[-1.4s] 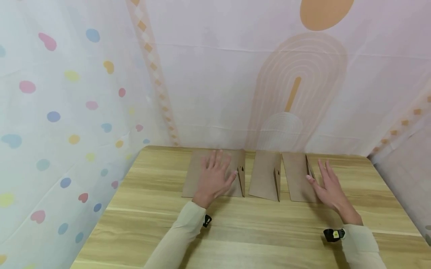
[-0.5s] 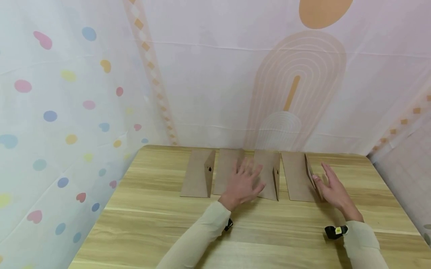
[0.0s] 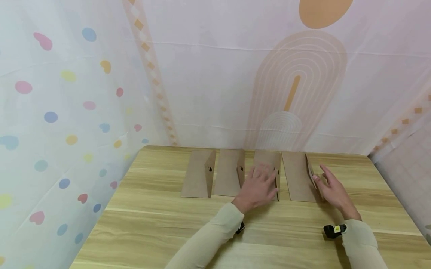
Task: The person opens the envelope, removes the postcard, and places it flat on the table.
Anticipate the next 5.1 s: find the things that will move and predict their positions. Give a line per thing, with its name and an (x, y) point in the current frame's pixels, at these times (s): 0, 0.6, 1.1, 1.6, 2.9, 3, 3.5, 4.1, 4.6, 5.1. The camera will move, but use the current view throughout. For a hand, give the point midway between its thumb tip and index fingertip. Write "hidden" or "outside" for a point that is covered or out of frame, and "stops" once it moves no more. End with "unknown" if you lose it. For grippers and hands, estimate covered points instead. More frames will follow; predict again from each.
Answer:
left hand: (267, 178) (286, 189) (295, 198) (296, 201) unknown

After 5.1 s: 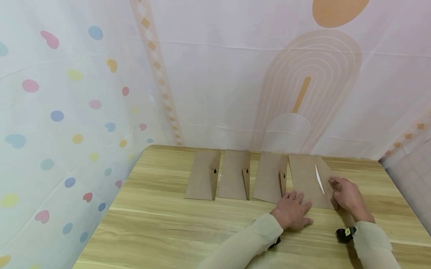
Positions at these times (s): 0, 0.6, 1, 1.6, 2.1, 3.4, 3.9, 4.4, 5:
right hand: (322, 184) (319, 181) (316, 178) stops

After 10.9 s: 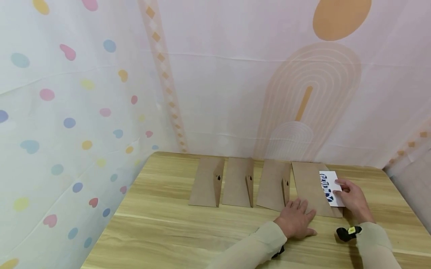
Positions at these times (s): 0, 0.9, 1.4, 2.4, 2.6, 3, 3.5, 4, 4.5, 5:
white postcard with blue print: (329, 188) (330, 189) (331, 189) (334, 190) (335, 189) (338, 190) (339, 191) (341, 191) (343, 191) (348, 191)
right hand: (325, 185) (326, 187) (330, 187) (334, 187) (335, 187) (339, 187) (341, 189) (343, 189) (346, 188) (350, 188)

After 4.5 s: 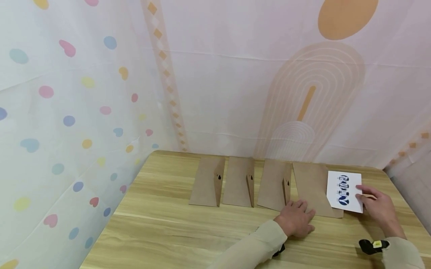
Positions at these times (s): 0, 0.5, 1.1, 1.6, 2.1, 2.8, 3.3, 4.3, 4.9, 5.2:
white postcard with blue print: (344, 191) (348, 192) (353, 195) (355, 196) (355, 202) (357, 219) (357, 231) (353, 243) (348, 247) (346, 246)
right hand: (346, 189) (351, 189) (356, 192) (353, 193) (352, 199) (355, 217) (353, 227) (351, 237) (349, 241) (347, 240)

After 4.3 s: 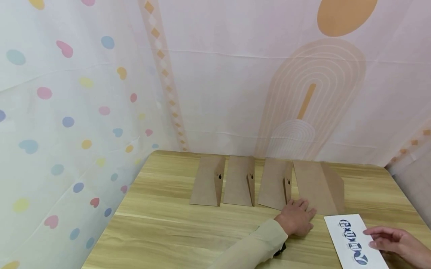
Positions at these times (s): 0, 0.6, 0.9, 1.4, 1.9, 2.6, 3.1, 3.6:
white postcard with blue print: (354, 242) (349, 246) (348, 245) stops
right hand: (353, 235) (351, 240) (349, 239) (348, 238) (348, 238) (352, 233) (346, 221) (333, 209)

